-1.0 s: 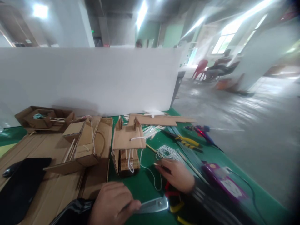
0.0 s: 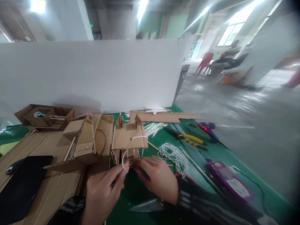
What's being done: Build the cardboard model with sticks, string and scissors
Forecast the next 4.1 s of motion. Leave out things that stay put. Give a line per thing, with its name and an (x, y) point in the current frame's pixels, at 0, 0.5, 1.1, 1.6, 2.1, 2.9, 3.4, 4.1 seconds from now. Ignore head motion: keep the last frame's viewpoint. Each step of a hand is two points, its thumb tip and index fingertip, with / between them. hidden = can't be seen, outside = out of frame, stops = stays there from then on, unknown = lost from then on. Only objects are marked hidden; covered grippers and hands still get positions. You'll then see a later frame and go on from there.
small cardboard tower model: (129, 141) (129, 141) (125, 144) (128, 145) (127, 146) (127, 146) (126, 149) (129, 154)
white string: (172, 156) (172, 157) (173, 157) (157, 158) (174, 158) (161, 155) (161, 156) outside
left hand: (126, 170)/(128, 164) (125, 169)/(128, 163) (118, 161)/(121, 161) (121, 157)/(124, 159) (122, 158)/(122, 155) (121, 159)/(129, 147) (127, 158)/(122, 149) (124, 168)/(123, 147)
right hand: (137, 168)/(133, 163) (136, 169)/(129, 165) (139, 166)/(140, 158) (156, 144)/(153, 155) (157, 80)/(145, 95) (123, 112)/(122, 119) (125, 114)/(124, 120) unknown

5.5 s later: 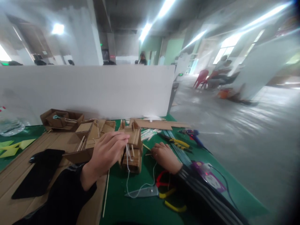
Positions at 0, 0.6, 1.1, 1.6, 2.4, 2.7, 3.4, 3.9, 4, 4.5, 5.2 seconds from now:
short wooden stick: (150, 154) (146, 118) (135, 127) (136, 128) (131, 127) (132, 126) (138, 125) stops
yellow and black pliers: (176, 142) (176, 142) (176, 142) (176, 142) (176, 142) (176, 142) (176, 142) (176, 142) (176, 142) (171, 140) (170, 132)
left hand: (123, 143)/(128, 144) (125, 148)/(135, 143) (126, 128)/(131, 122) (128, 127)/(129, 127) (125, 127)/(128, 124) (132, 128)/(134, 125) stops
right hand: (154, 153)/(154, 157) (151, 120)/(149, 119) (142, 126)/(134, 124) (144, 128)/(140, 127) (141, 124)/(137, 124) (141, 125)/(137, 126) (202, 173)/(198, 172) (175, 163)/(173, 163) (172, 151)/(169, 149) (172, 144)/(175, 142) (167, 140)/(161, 139)

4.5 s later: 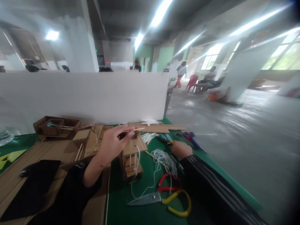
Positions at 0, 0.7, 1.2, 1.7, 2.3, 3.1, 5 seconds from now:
short wooden stick: (137, 129) (137, 129) (138, 130) (137, 130) (137, 130) (139, 137) (135, 131)
yellow and black pliers: (170, 143) (172, 135) (181, 143) (157, 133) (148, 137) (160, 139) (166, 151)
left hand: (133, 132)/(135, 129) (133, 132)/(134, 130) (133, 132)/(134, 131) (133, 132)/(135, 131) (134, 131)/(135, 129) (141, 141)/(145, 138) (130, 133)/(130, 132)
right hand: (171, 147)/(173, 145) (167, 143)/(161, 143) (173, 154)/(164, 151) (150, 139)/(146, 139) (143, 141)/(139, 135) (156, 149)/(150, 145) unknown

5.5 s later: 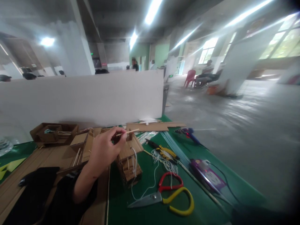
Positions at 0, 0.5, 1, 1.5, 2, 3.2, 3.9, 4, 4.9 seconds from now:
yellow patterned pencil: (150, 155) (150, 155) (154, 145) (165, 117) (156, 128) (150, 127) (152, 131) (152, 128) (151, 128)

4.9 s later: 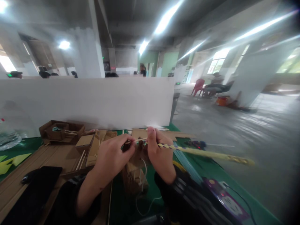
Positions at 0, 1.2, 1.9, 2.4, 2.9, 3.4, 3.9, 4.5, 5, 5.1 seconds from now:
yellow patterned pencil: (187, 150) (187, 155) (187, 154) (187, 155) (187, 151) (187, 150) (185, 150) (188, 149) (158, 163) (157, 166)
right hand: (149, 129)/(151, 144) (150, 129)/(148, 141) (149, 128)/(148, 141) (148, 129)/(148, 141) (148, 129)/(148, 141) (148, 129)/(147, 141) (148, 130)/(147, 141) (151, 127)/(150, 143) (161, 169)/(161, 172) (160, 173)/(157, 170)

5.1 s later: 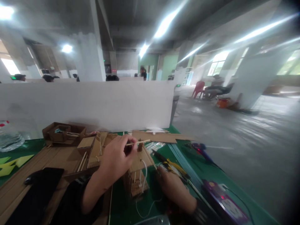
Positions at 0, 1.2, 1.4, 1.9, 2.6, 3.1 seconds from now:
yellow and black pliers: (171, 165) (168, 163) (169, 163) (174, 151) (175, 148) (174, 140)
yellow patterned pencil: (157, 167) (158, 183) stops
right hand: (159, 175)/(157, 172) (177, 166)/(177, 165) (175, 165)/(175, 166) (184, 158)/(184, 155) (182, 149)/(178, 146) (171, 145)/(170, 140)

